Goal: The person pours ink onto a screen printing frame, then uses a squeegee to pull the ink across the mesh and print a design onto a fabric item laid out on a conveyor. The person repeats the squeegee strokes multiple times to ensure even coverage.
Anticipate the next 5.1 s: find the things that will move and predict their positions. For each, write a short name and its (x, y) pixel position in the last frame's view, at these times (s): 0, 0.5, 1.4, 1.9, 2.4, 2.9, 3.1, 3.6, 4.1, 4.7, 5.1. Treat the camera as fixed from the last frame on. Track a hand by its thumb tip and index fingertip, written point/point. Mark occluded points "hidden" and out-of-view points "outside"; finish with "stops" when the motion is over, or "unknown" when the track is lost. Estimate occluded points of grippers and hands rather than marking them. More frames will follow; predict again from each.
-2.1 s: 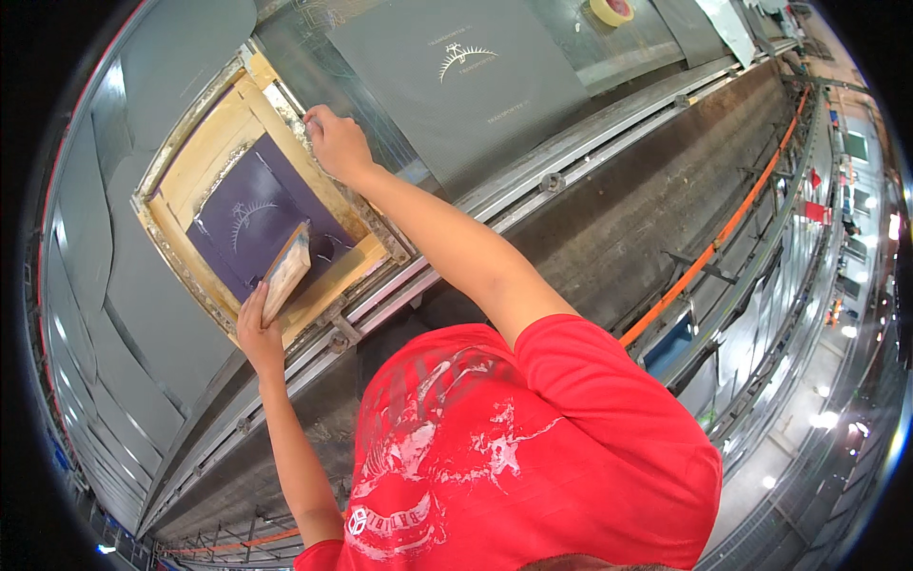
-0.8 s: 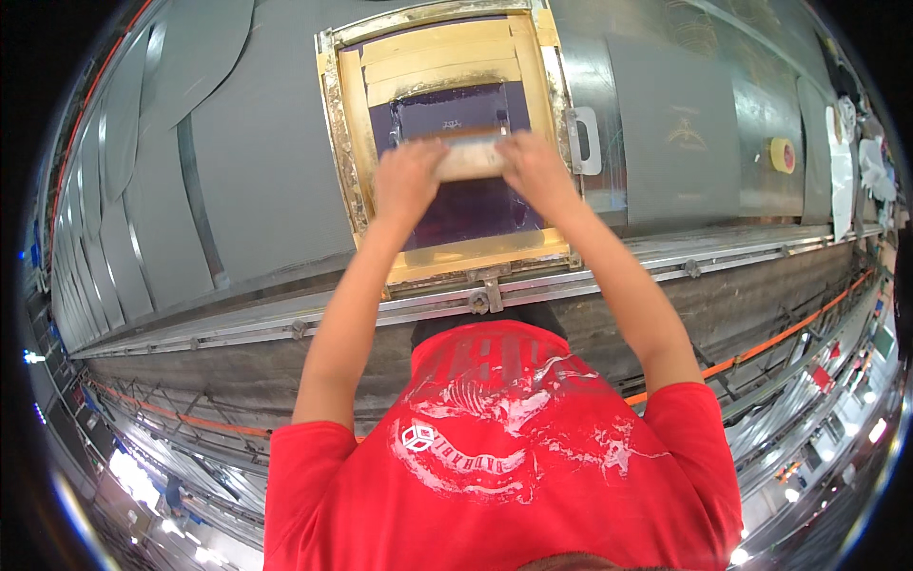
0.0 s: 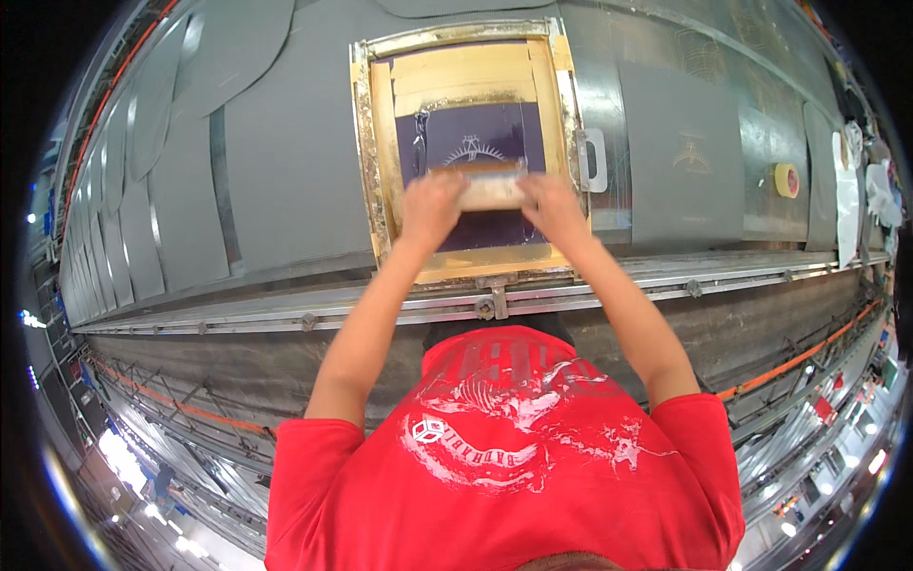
screen printing frame with purple mesh: (469, 157) (471, 152) (321, 187) (317, 191) (317, 191) (317, 191) (317, 191) (333, 178) (242, 211) (229, 220) (217, 228)
wooden squeegee: (488, 190) (488, 212) (327, 250) (317, 222) (324, 212) (311, 152) (324, 198) (327, 236) (246, 262) (224, 280) (210, 238)
left hand: (450, 194)/(464, 180) (459, 233)/(470, 206) (308, 275)/(312, 252) (298, 238)/(304, 221) (300, 225)/(307, 206) (289, 168)/(296, 150) (300, 209)/(307, 195) (306, 250)/(310, 231) (238, 280)/(234, 262) (217, 296)/(214, 280) (203, 251)/(203, 237)
right hand: (526, 205)/(521, 183) (588, 114)/(587, 111) (410, 139)/(416, 135) (389, 152)/(400, 135) (358, 215)/(346, 194) (342, 156)/(332, 139) (356, 207)/(345, 188) (416, 134)/(428, 126) (279, 164)/(290, 155) (257, 185)/(266, 180) (227, 211)/(229, 193)

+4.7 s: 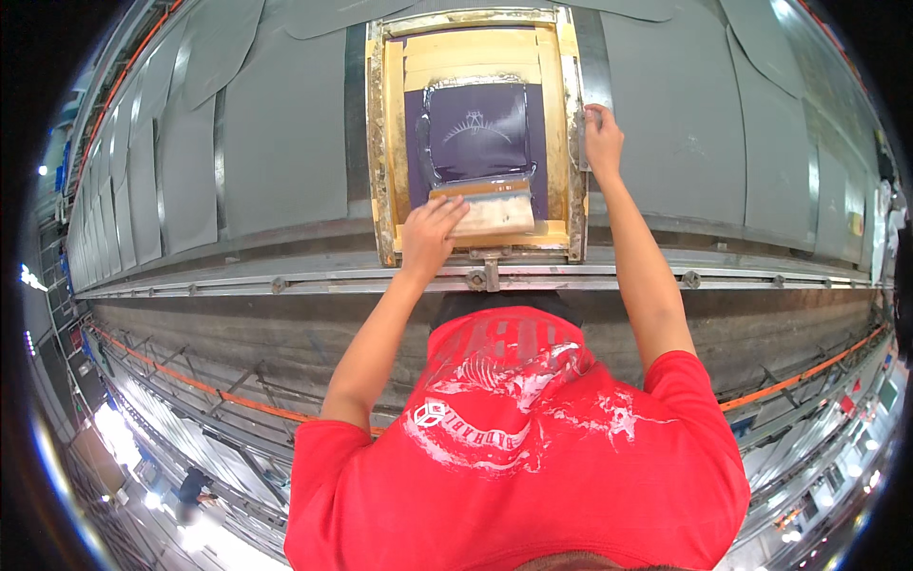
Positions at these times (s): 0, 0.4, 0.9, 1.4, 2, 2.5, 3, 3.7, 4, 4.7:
screen printing frame with purple mesh: (476, 136) (476, 137) (476, 137) (476, 137) (479, 134) (448, 133) (442, 137) stops
wooden squeegee: (484, 210) (476, 145) (482, 168) (484, 112) (486, 182) (458, 191) (451, 196) (446, 95) (445, 159) (453, 142)
left hand: (448, 233)/(467, 206) (446, 161)/(460, 139) (451, 177)/(464, 156) (452, 118)/(464, 103) (458, 194)/(470, 170) (430, 216)/(439, 187) (422, 223)/(433, 194) (410, 118)/(421, 96) (418, 166)/(431, 150) (419, 151)/(431, 135)
right hand: (590, 110)/(590, 109) (561, 119)/(568, 100) (523, 184)/(513, 158) (523, 125)/(517, 102) (592, 114)/(597, 109) (569, 102)/(567, 100) (564, 113)/(563, 110) (479, 107)/(484, 83) (486, 167)/(477, 147) (494, 152)/(484, 131)

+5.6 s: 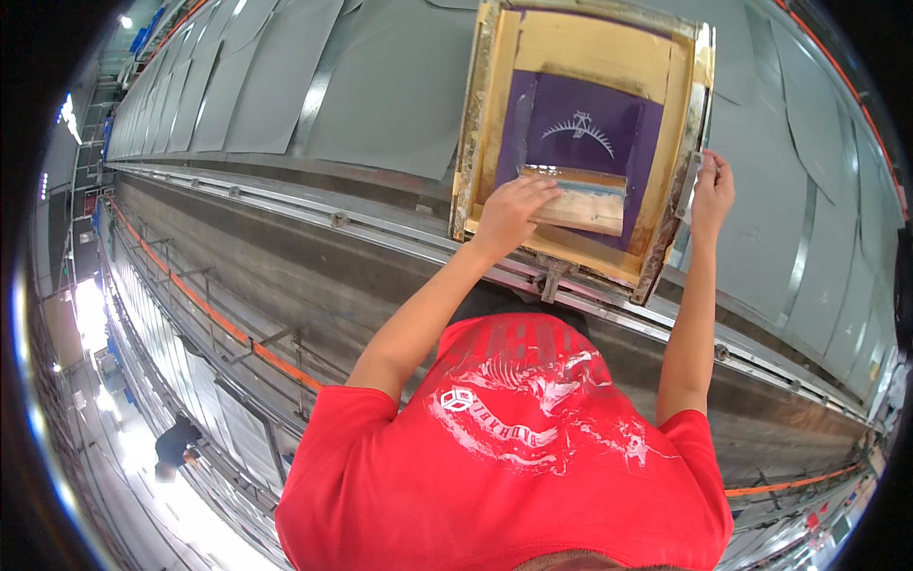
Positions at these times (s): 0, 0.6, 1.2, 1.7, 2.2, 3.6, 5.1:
screen printing frame with purple mesh: (581, 140) (547, 146) (543, 149) (543, 145) (543, 145) (521, 127) (510, 122)
wooden squeegee: (573, 201) (540, 191) (512, 225) (563, 113) (542, 166) (514, 178) (521, 117)
left hand: (535, 216)/(558, 190) (504, 199)/(525, 180) (482, 225)/(506, 212) (532, 115)/(550, 106) (511, 162)/(529, 152) (487, 194)/(500, 168) (491, 115)/(506, 105)
right hand: (707, 159)/(700, 155) (655, 160)/(652, 157) (647, 164)/(646, 161) (585, 133)/(593, 115) (574, 188)/(572, 167) (631, 139)/(633, 138) (549, 140)/(553, 120)

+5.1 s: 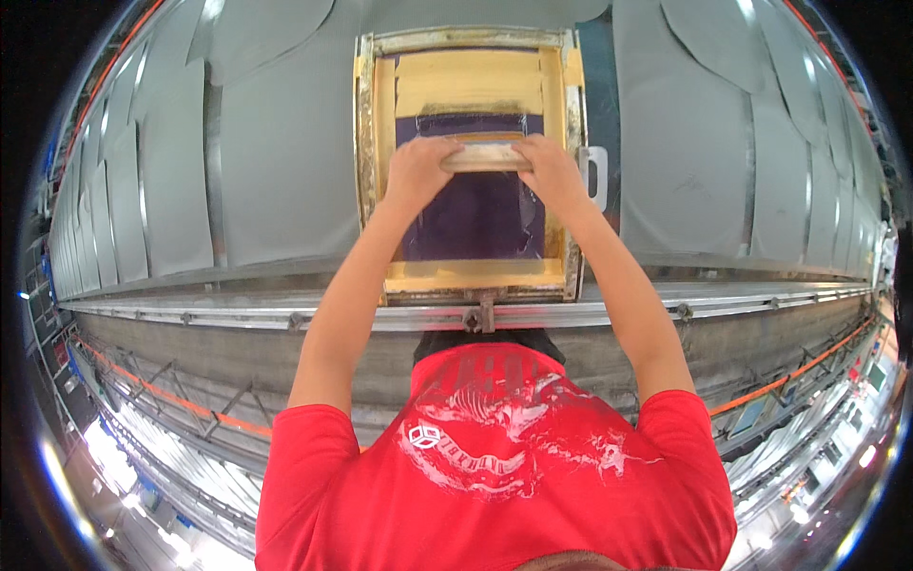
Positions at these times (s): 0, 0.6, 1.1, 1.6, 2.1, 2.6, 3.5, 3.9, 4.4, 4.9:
screen printing frame with purple mesh: (471, 166) (471, 166) (477, 160) (395, 158) (321, 178) (323, 179) (309, 181) (309, 181) (327, 177) (222, 195)
wooden squeegee: (482, 154) (486, 135) (482, 213) (408, 222) (327, 238) (323, 239) (317, 160) (332, 212) (326, 231) (231, 240)
left hand: (448, 163)/(461, 146) (447, 146)/(461, 125) (451, 228)/(464, 203) (385, 247)/(387, 220) (309, 256)/(311, 233) (304, 253)/(309, 233) (290, 176)/(301, 158) (308, 217)/(315, 201) (308, 248)/(312, 225) (225, 260)/(220, 238)
right hand: (521, 171)/(518, 145) (526, 148)/(520, 129) (590, 149)/(602, 138) (531, 118)/(533, 113) (431, 136)/(437, 134) (428, 146)/(440, 137) (352, 168)/(343, 147) (367, 224)/(361, 200) (433, 128)/(445, 122) (275, 141)/(285, 133)

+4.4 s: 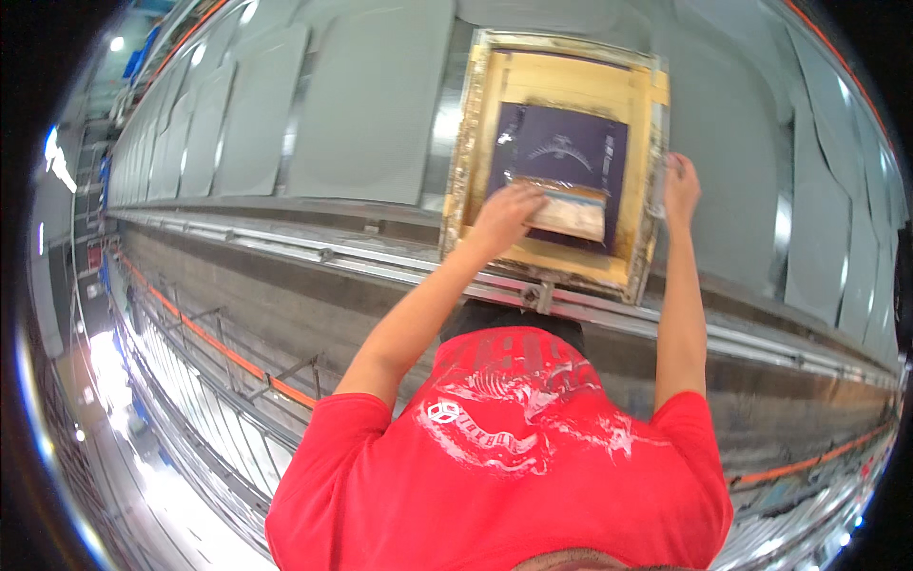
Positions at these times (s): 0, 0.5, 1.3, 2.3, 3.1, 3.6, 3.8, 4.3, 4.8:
screen printing frame with purple mesh: (556, 161) (431, 131) (416, 134) (404, 132) (420, 134) (352, 126) (334, 130) (345, 133) (320, 130)
wooden squeegee: (558, 211) (434, 181) (393, 216) (411, 120) (403, 174) (345, 172) (320, 174) (313, 189) (325, 120)
left hand: (527, 222)/(545, 201) (409, 202)/(418, 174) (371, 225)/(381, 206) (381, 128)/(394, 113) (379, 180)/(390, 163) (326, 192)/(331, 166) (303, 191)/(309, 168) (295, 207)/(302, 184) (302, 132)/(312, 115)
right hand: (671, 158)/(673, 156) (546, 103)/(549, 101) (521, 116)/(529, 117) (440, 136)/(439, 114) (520, 112)/(530, 108) (437, 88)/(449, 86) (405, 100)/(414, 98) (415, 108)/(424, 106) (334, 108)/(346, 87)

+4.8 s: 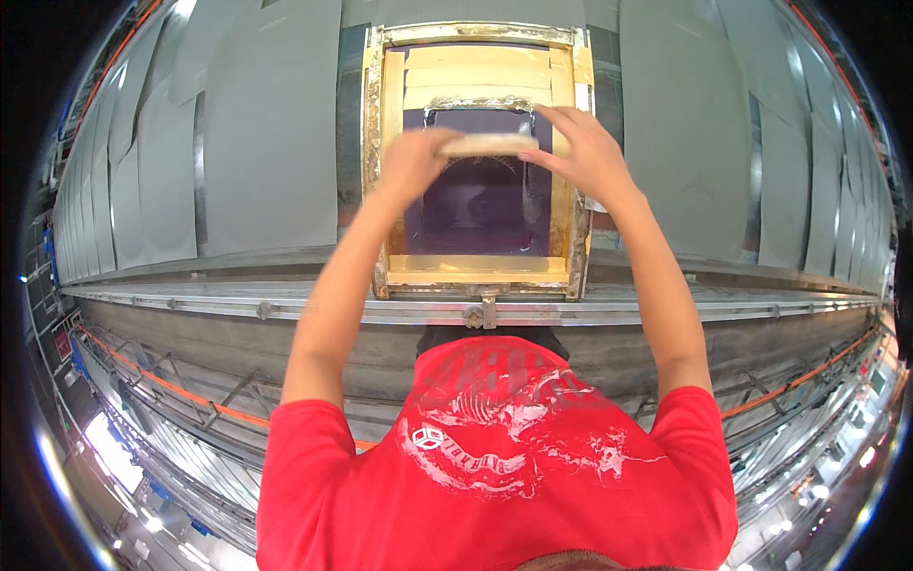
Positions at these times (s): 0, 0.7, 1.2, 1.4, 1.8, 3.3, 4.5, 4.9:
screen printing frame with purple mesh: (478, 160) (478, 160) (478, 160) (478, 160) (469, 159) (299, 177) stops
wooden squeegee: (484, 144) (486, 140) (485, 215) (482, 211) (478, 222) (303, 136) (316, 221) (310, 233)
left hand: (440, 159)/(456, 136) (447, 153)/(462, 133) (451, 221)/(462, 201) (448, 222)/(463, 201) (438, 238)/(452, 210) (278, 153)/(288, 137) (294, 237)/(298, 216) (292, 252)/(291, 226)
right hand: (539, 141)/(546, 113) (532, 158)/(524, 135) (524, 231)/(526, 202) (592, 157)/(607, 141) (610, 124)/(608, 121) (331, 147)/(330, 122) (370, 193)/(390, 167) (411, 119)/(421, 112)

